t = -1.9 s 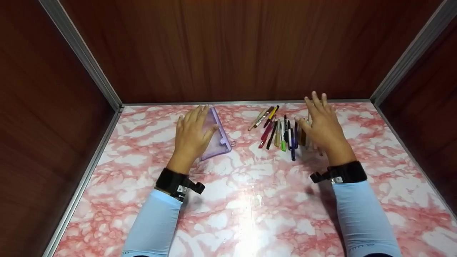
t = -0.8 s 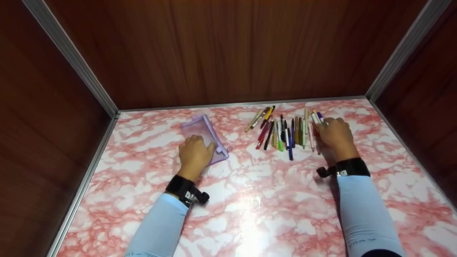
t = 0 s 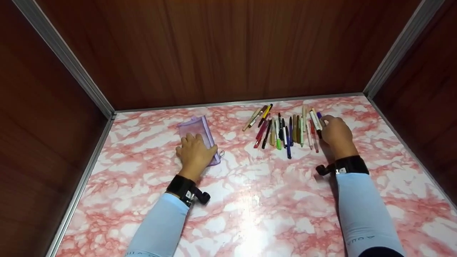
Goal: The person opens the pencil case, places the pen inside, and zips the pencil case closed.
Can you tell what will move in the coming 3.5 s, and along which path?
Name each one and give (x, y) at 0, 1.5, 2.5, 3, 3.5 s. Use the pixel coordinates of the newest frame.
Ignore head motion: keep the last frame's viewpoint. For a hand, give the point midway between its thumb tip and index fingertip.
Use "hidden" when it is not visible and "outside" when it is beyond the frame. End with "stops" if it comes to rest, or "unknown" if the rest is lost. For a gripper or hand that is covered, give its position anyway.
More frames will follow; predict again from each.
purple mesh pencil case: (199, 137) (210, 128) stops
white marker with purple cap: (322, 120) (310, 114) (233, 118) (213, 125) hidden
right hand: (325, 120) (312, 110) (235, 114) (216, 124) (242, 118)

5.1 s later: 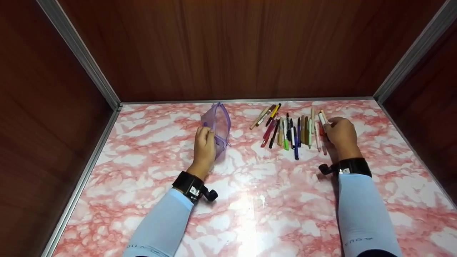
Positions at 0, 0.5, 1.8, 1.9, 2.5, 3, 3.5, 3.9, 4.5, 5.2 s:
cream yellow pen: (326, 120) (326, 123) (337, 115) (336, 113) (305, 108) (261, 110) (227, 122) hidden hidden hidden
right hand: (330, 120) (327, 126) (339, 114) (337, 113) (306, 109) (263, 111) (231, 120) (228, 122) (278, 111) (336, 116)

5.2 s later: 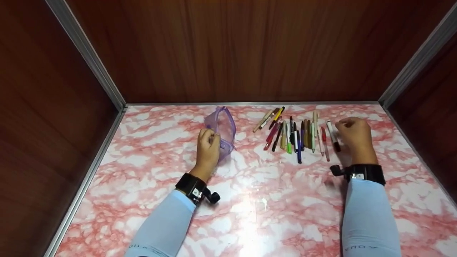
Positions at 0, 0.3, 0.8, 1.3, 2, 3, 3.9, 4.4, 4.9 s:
white marker with black cap: (333, 136) (333, 136) (331, 136) (331, 136) (332, 136) (313, 118) (248, 120) (229, 130) hidden
right hand: (340, 120) (345, 127) (335, 132) (331, 133) (332, 133) (316, 113) (256, 115) (234, 128) (263, 122)

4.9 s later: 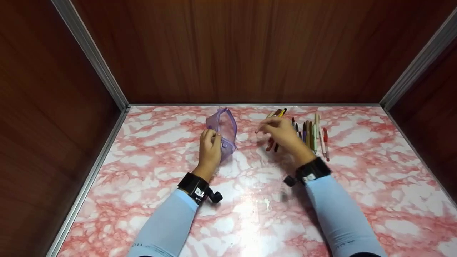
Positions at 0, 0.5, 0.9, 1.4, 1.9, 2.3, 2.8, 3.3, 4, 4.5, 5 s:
clear pen with red cap: (326, 143) (326, 143) (326, 143) (326, 138) (327, 139) (328, 139) (328, 138) (322, 132) (284, 116) (255, 124) (237, 137)
right hand: (265, 123) (309, 116) (331, 119) (332, 129) (329, 134) (330, 135) (332, 135) (325, 119) (293, 110) (266, 117) (246, 131)

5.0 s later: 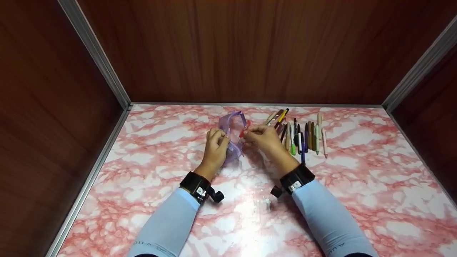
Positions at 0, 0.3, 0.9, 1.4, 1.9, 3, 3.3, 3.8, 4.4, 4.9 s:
clear pen with red cap: (239, 136) (230, 134) stops
pale pink pen: (324, 143) (324, 143) hidden hidden hidden hidden (324, 145) (311, 123) (258, 127) (245, 135)
right hand: (248, 131) (252, 129) (301, 118) (324, 120) (332, 129) (329, 140) (327, 132) (319, 111) (271, 118) (254, 126)

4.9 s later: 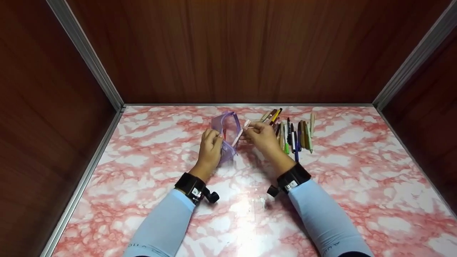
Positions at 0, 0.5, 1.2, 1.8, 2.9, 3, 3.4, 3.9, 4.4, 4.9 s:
pale pink pen: (239, 135) (230, 134) stops
beige pen: (313, 124) (313, 124) (313, 121) (312, 119) (317, 128) (318, 128) (319, 129) (320, 125) (303, 116) (262, 122)
right hand: (247, 125) (250, 127) (309, 120) (309, 126) (319, 131) (319, 131) (322, 130) (324, 119) (311, 106) (274, 113)

